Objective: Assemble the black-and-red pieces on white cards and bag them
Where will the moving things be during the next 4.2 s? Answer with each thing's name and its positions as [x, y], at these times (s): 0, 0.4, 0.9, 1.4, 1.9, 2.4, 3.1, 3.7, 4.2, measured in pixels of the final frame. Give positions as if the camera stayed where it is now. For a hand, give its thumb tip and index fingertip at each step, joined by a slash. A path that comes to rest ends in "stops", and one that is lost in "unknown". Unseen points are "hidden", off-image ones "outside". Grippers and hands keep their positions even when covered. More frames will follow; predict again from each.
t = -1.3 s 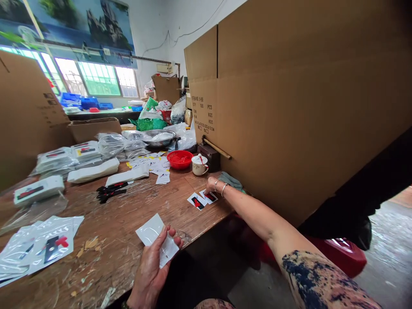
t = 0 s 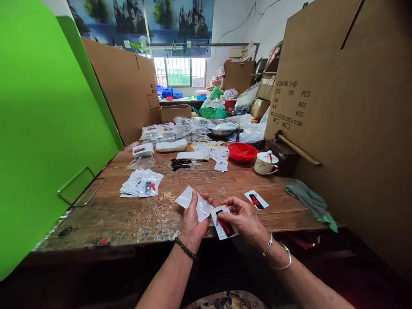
white plastic pouch with clear front: [194, 203] [195, 204] [199, 206] [188, 209] [185, 208] [181, 207] [192, 211] [191, 217] [188, 217]
white card with black-and-red piece: [223, 222] [215, 231] [218, 229] [205, 220] [194, 215] [184, 208] [193, 213] [191, 220] [189, 220]
left hand: [196, 193]/[200, 195] [198, 193]/[202, 196] [204, 197]/[208, 197] [191, 196]/[196, 199] [185, 196]/[190, 198] [184, 198]/[189, 195] [183, 201]/[189, 201] [187, 211]/[187, 210] [185, 213]/[185, 213]
right hand: [217, 215]/[223, 208] [208, 220]/[212, 205] [211, 222]/[215, 199] [202, 215]/[213, 197] [199, 218]/[208, 203] [190, 208]/[198, 201] [198, 209]/[203, 215] [192, 209]/[200, 210] [193, 206]/[198, 208]

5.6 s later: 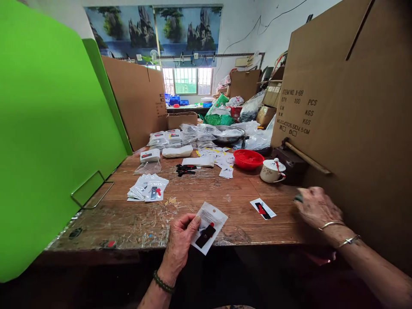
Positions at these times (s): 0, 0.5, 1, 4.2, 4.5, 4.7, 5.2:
white plastic pouch with clear front: [207, 227] [208, 235] [214, 243] [156, 189] stops
white card with black-and-red piece: [206, 233] [206, 241] [214, 247] hidden hidden hidden hidden
left hand: [203, 218]/[204, 221] [205, 225]/[207, 229] [211, 232]/[211, 234] unknown
right hand: [291, 198]/[290, 199] [215, 219]/[219, 226] [215, 231]/[221, 227] [208, 187]/[203, 189] [203, 193]/[198, 190] [186, 201]/[193, 193] [197, 197]/[197, 199]

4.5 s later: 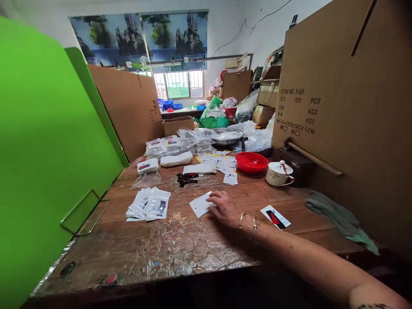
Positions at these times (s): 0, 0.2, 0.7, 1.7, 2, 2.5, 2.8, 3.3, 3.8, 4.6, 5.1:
white plastic pouch with clear front: [202, 204] [203, 203] [202, 205] [206, 187] [214, 185] [222, 181] [216, 183] [200, 209] [207, 218] [212, 219] [210, 213]
right hand: [210, 207]/[204, 203] [193, 216]/[199, 206] [204, 210]/[204, 212] [219, 199]/[219, 187] [217, 192]/[221, 185] [225, 184]/[227, 188] [221, 189]/[224, 185] [212, 219]/[206, 220] [214, 229]/[214, 235] [212, 232]/[214, 238] [216, 229]/[212, 233]

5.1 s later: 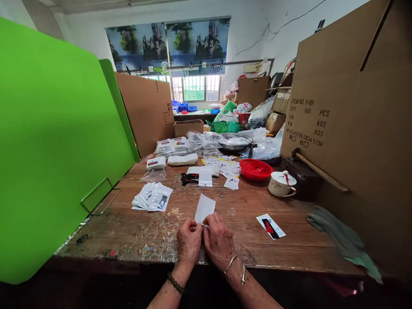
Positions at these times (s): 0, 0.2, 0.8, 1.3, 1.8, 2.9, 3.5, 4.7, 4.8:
white card with black-and-red piece: [271, 227] [271, 227] [271, 227] [270, 224] [268, 221] [260, 219] [217, 238] [208, 225] [205, 223]
white plastic pouch with clear front: [205, 210] [207, 210] [203, 213] [229, 215] [255, 217] [224, 217] [196, 216] [200, 217] [200, 217]
left hand: [200, 226]/[199, 230] [205, 226]/[204, 232] [207, 210]/[208, 207] [238, 208]/[239, 211] [264, 212]/[266, 215] [227, 206]/[231, 210] [196, 203]/[202, 207] [200, 205]/[205, 207] [200, 205]/[205, 208]
right hand: [207, 225]/[204, 228] [213, 219]/[207, 214] [212, 216]/[208, 211] [261, 216]/[255, 209] [271, 212]/[267, 209] [256, 218]/[254, 219] [209, 239]/[212, 231] [207, 227]/[215, 219] [207, 227]/[215, 218]

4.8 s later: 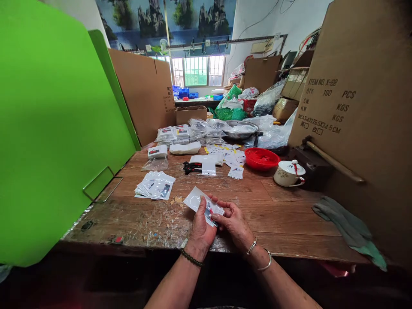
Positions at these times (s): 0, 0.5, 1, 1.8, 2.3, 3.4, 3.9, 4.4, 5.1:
white card with black-and-red piece: [209, 212] [206, 210] [210, 215] [213, 211] [210, 218] [155, 202] [159, 197] hidden hidden
white plastic pouch with clear front: [203, 206] [202, 206] [206, 211] [215, 210] [213, 219] [161, 202] [163, 197] hidden hidden
stack of filled white pouches: [154, 186] [154, 186] [154, 186] [154, 186] [154, 186] [154, 186] [156, 194] [164, 191] [162, 192]
left hand: [204, 194]/[209, 197] [204, 196]/[209, 197] [204, 199]/[210, 199] [209, 204]/[207, 204] [212, 212]/[208, 216] [146, 193]/[146, 192] [155, 182]/[149, 186] unknown
right hand: [211, 216]/[219, 207] [210, 212]/[219, 206] [213, 211]/[213, 214] [217, 208]/[221, 211] [212, 211]/[219, 208] [164, 189]/[169, 192] [168, 195]/[168, 184] [169, 194]/[171, 179] [169, 197]/[171, 176]

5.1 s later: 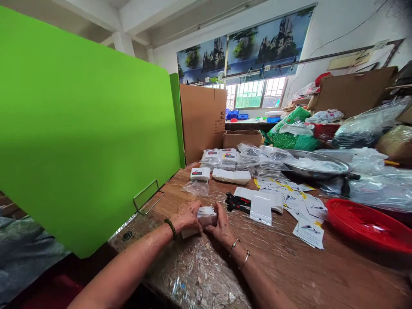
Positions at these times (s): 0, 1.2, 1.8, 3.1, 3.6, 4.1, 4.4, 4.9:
white card with black-and-red piece: hidden hidden hidden [181, 209] [181, 203] [185, 204] [184, 202] [182, 199]
white plastic pouch with clear front: hidden hidden hidden [179, 208] [180, 202] [184, 204] [184, 202] [182, 199]
stack of filled white pouches: [202, 220] [207, 218] [201, 211] [178, 211] [180, 205] [183, 207] [183, 206] [181, 201]
left hand: [202, 234]/[202, 215] [202, 232]/[203, 216] [205, 220]/[204, 209] [175, 201]/[172, 205] [175, 217]/[178, 191] [176, 214]/[188, 196] [177, 215]/[185, 197] [178, 211]/[187, 195]
right hand: [207, 228]/[214, 203] [206, 228]/[218, 199] [202, 230]/[208, 201] [180, 216]/[184, 210] [183, 210]/[185, 204] [183, 204]/[185, 199] [186, 217]/[187, 194] [181, 212]/[187, 189]

